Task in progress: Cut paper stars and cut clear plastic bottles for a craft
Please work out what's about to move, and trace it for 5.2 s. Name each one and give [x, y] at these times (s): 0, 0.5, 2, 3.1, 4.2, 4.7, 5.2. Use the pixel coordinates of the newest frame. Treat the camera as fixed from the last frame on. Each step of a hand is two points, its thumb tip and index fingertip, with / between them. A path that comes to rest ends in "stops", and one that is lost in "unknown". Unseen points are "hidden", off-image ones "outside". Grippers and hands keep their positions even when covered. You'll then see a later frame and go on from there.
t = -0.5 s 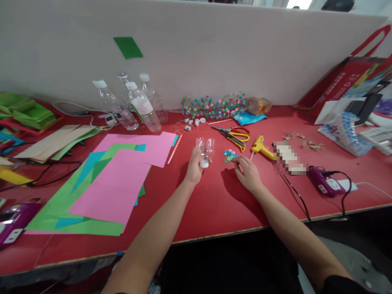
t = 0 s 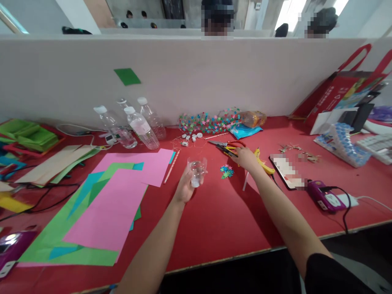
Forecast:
clear plastic bottle top with white cap: [197, 171] [198, 172] [197, 138] [210, 153] [194, 182] stops
large scissors with yellow and red handles: [227, 146] [227, 145] [235, 135] [240, 131] [227, 177] [227, 180] [227, 182]
left hand: [193, 169]/[199, 163] [195, 168]/[200, 167] [198, 142]/[200, 132] [213, 156]/[214, 140] [204, 191]/[196, 171] [204, 194]/[197, 172] [200, 194]/[195, 174]
right hand: [234, 155]/[234, 152] [231, 158]/[227, 156] [225, 149]/[223, 144] [222, 149]/[228, 151] [222, 183]/[230, 180] [224, 184]/[232, 183] [221, 187]/[230, 186]

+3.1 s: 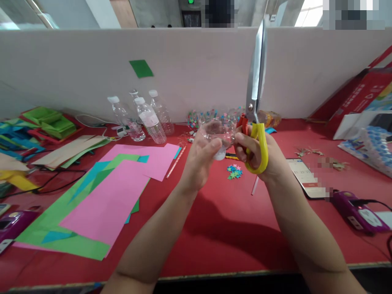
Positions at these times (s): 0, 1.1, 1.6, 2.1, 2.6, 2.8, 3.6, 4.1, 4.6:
clear plastic bottle top with white cap: [217, 137] [198, 176] [196, 177] [196, 176] [211, 186] [212, 187] [211, 177] [213, 179] [207, 177]
large scissors with yellow and red handles: [254, 118] [234, 177] [234, 179] [233, 181] [236, 175] [237, 176] [242, 174] [237, 175] [236, 177]
left hand: [221, 137]/[223, 123] [208, 188]/[201, 164] [208, 191]/[201, 166] [203, 189]/[199, 168] [218, 196]/[213, 177] [218, 197]/[211, 179] [213, 181]/[206, 168] [210, 184]/[210, 170] [202, 170]/[211, 170]
right hand: [233, 132]/[239, 139] [229, 182]/[238, 180] [231, 183]/[241, 183] [228, 186]/[238, 187] [225, 190]/[229, 192] [225, 190]/[230, 193] [226, 184]/[231, 190] [226, 186]/[228, 184] [223, 184]/[230, 190]

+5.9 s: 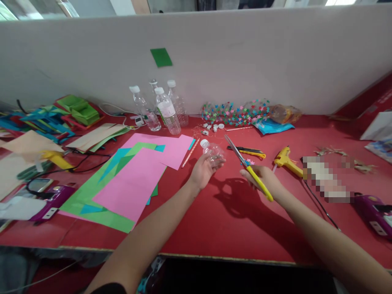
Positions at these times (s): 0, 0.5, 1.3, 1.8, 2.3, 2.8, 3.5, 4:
clear plastic bottle top with white cap: [212, 154] [212, 152] [208, 151] [198, 150] [207, 156] [207, 156] [205, 156] [209, 159]
large scissors with yellow and red handles: [246, 165] [245, 173] [243, 178] [245, 187] [240, 192] [239, 196] stops
left hand: [211, 152]/[216, 152] [210, 152]/[211, 152] [208, 153]/[209, 149] [198, 155]/[198, 147] [208, 165]/[202, 148] [209, 165]/[204, 151] [208, 164]/[203, 150] [212, 168]/[205, 152]
right hand: [238, 171]/[250, 180] [239, 186]/[241, 185] [242, 184]/[243, 194] [241, 196]/[251, 203] [237, 201]/[247, 209] [236, 203]/[245, 212] stops

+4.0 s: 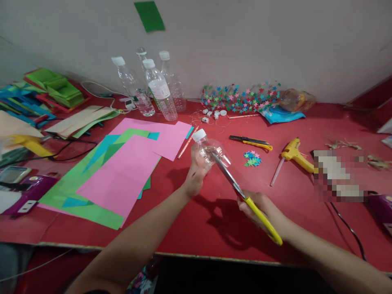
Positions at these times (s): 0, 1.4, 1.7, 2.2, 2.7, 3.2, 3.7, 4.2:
clear plastic bottle top with white cap: [209, 150] [211, 152] [210, 152] [211, 152] [209, 150] [212, 153] stops
left hand: [212, 161]/[205, 142] [213, 163]/[203, 140] [215, 165]/[207, 142] [217, 165]/[207, 142] [216, 164]/[208, 141] [218, 168]/[209, 143] [221, 172]/[214, 145] [220, 171]/[214, 143]

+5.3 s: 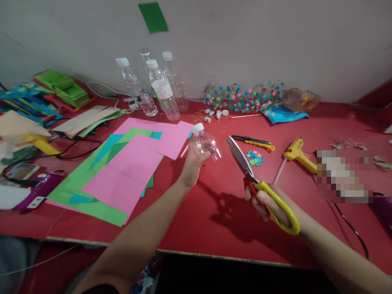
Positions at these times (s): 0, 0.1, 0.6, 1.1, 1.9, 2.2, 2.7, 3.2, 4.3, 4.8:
large scissors with yellow and red handles: [256, 182] [254, 184] [249, 192] [248, 192] [247, 193] [246, 192] [246, 193] [246, 195] [242, 194] [245, 192]
left hand: [208, 151]/[202, 136] [208, 151]/[205, 136] [206, 147]/[203, 135] [214, 158]/[207, 139] [216, 159]/[205, 138] [215, 158]/[205, 138] [218, 163]/[207, 139] stops
right hand: [255, 192]/[248, 203] [254, 199]/[248, 202] [244, 206]/[250, 209] [242, 206]/[247, 211] [240, 201]/[251, 211] [239, 201]/[251, 211] [239, 201]/[248, 211] [237, 203]/[251, 211] [237, 200]/[247, 213] [242, 200]/[246, 212]

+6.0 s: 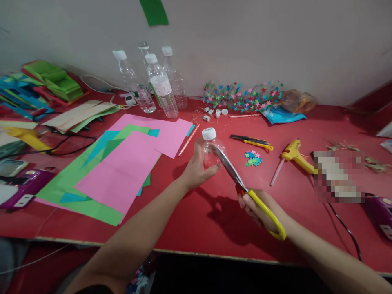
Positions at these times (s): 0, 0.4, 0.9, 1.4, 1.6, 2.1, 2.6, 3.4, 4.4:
clear plastic bottle top with white cap: [213, 149] [212, 149] [214, 152] [206, 144] [202, 138] [201, 140] [204, 143] stops
large scissors with yellow and red handles: [246, 190] [247, 191] [248, 192] [246, 190] [254, 182] [245, 191] [246, 187] [247, 186] [245, 192]
left hand: [220, 166]/[212, 142] [220, 166]/[212, 139] [222, 168]/[214, 139] [212, 156]/[201, 135] [207, 151]/[198, 130] [201, 143]/[200, 135] [206, 148]/[205, 136] [207, 150]/[204, 139] [211, 156]/[204, 140]
right hand: [241, 195]/[246, 210] [240, 197]/[249, 212] [240, 196]/[249, 212] [243, 195]/[241, 212] [250, 189]/[247, 203] [239, 204]/[252, 209] [246, 193]/[243, 207] [245, 191]/[243, 205] [240, 200]/[244, 210]

